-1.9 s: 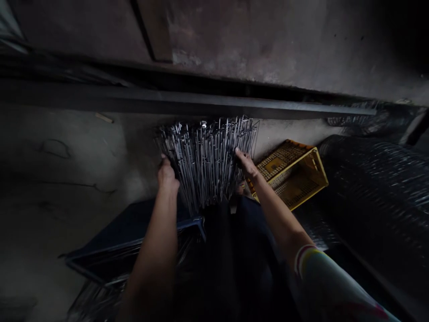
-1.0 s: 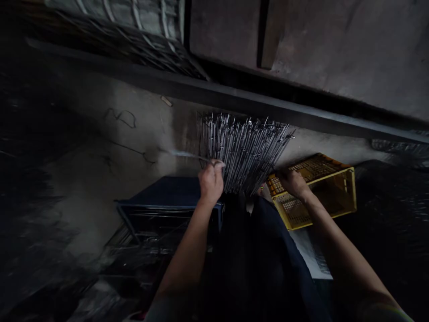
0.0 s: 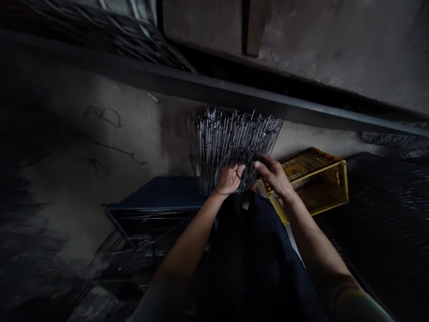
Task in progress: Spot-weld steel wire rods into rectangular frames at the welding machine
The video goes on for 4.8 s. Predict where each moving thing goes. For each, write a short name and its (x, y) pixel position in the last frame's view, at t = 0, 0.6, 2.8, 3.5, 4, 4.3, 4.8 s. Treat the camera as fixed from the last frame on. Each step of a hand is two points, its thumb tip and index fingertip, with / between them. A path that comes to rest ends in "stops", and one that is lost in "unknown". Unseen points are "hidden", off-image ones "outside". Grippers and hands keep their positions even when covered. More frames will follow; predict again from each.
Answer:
thin dark tie cord: (243, 175) (249, 180) (228, 171) (227, 172) (180, 157) (131, 153) (220, 179)
right hand: (257, 164)/(256, 160) (261, 161)/(263, 167) (257, 162)/(258, 164) (259, 163)/(259, 168) (242, 168)/(246, 179) (229, 175)/(236, 188) (221, 191)/(227, 204)

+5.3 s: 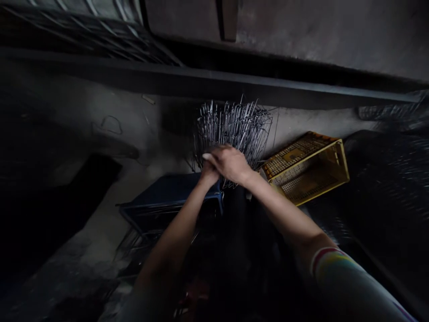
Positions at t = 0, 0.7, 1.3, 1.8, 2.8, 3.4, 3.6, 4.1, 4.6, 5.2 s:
thin dark tie cord: (213, 156) (236, 165) (229, 162) (229, 163) (209, 157) (213, 161) (217, 160) stops
left hand: (224, 154)/(223, 157) (234, 174)/(234, 178) (219, 162)/(223, 168) (226, 164)/(219, 173) (218, 161)/(222, 162) (215, 162)/(218, 168) (218, 163)/(222, 164) (213, 159)/(219, 155) (209, 151)/(211, 152) (212, 165)/(211, 151)
right hand: (207, 155)/(210, 158) (238, 159)/(239, 165) (247, 147)/(250, 161) (234, 160)/(247, 169) (190, 159)/(196, 160) (215, 161)/(212, 157) (219, 164)/(215, 160) (226, 164)/(217, 161) (215, 163)/(212, 160) (221, 162)/(214, 159)

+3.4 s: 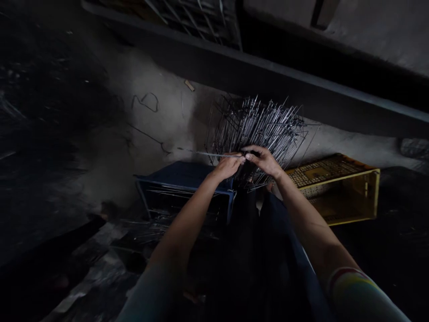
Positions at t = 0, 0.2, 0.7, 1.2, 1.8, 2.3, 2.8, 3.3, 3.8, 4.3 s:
thin dark tie cord: (241, 155) (244, 154) (246, 154) (241, 152) (243, 154) (235, 152) (237, 159) (243, 159) (246, 162) (246, 151)
left hand: (242, 156)/(242, 164) (244, 158)/(246, 161) (240, 153)/(246, 151) (238, 144)/(239, 146) (237, 159)/(241, 144) (232, 158)/(229, 148) (239, 164)/(237, 158) (232, 163)/(234, 163) (230, 162)/(231, 163) (241, 136)/(240, 135)
right hand: (246, 154)/(241, 150) (248, 159)/(244, 154) (252, 161)/(244, 157) (242, 157)/(238, 153) (246, 158)/(239, 153) (243, 156)/(239, 154) (238, 154)/(237, 159) (250, 152)/(249, 150) (262, 149)/(264, 146) (249, 145)/(246, 145)

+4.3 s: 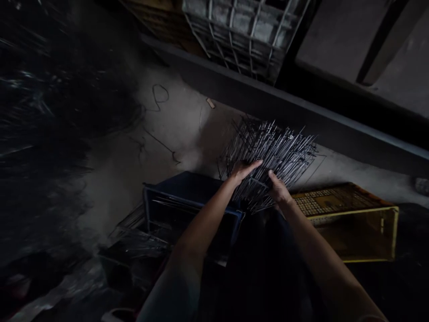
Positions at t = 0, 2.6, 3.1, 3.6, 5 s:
bundle of rectangular steel wire frames: (269, 161) (221, 141) (222, 146) (222, 146) hidden
thin dark tie cord: (263, 175) (214, 153) hidden hidden hidden
left hand: (260, 161)/(258, 159) (208, 139)/(191, 130) (254, 258)/(257, 244) (264, 295)/(260, 265) (293, 307)/(291, 286)
right hand: (267, 171)/(262, 168) (221, 159)/(225, 155) unknown

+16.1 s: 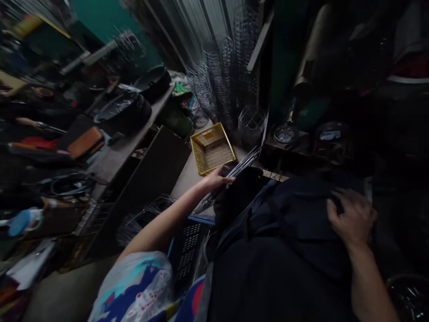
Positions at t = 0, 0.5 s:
handful of straight steel rods: (236, 172) (250, 170)
left hand: (236, 179)/(231, 171) (254, 180)/(245, 169)

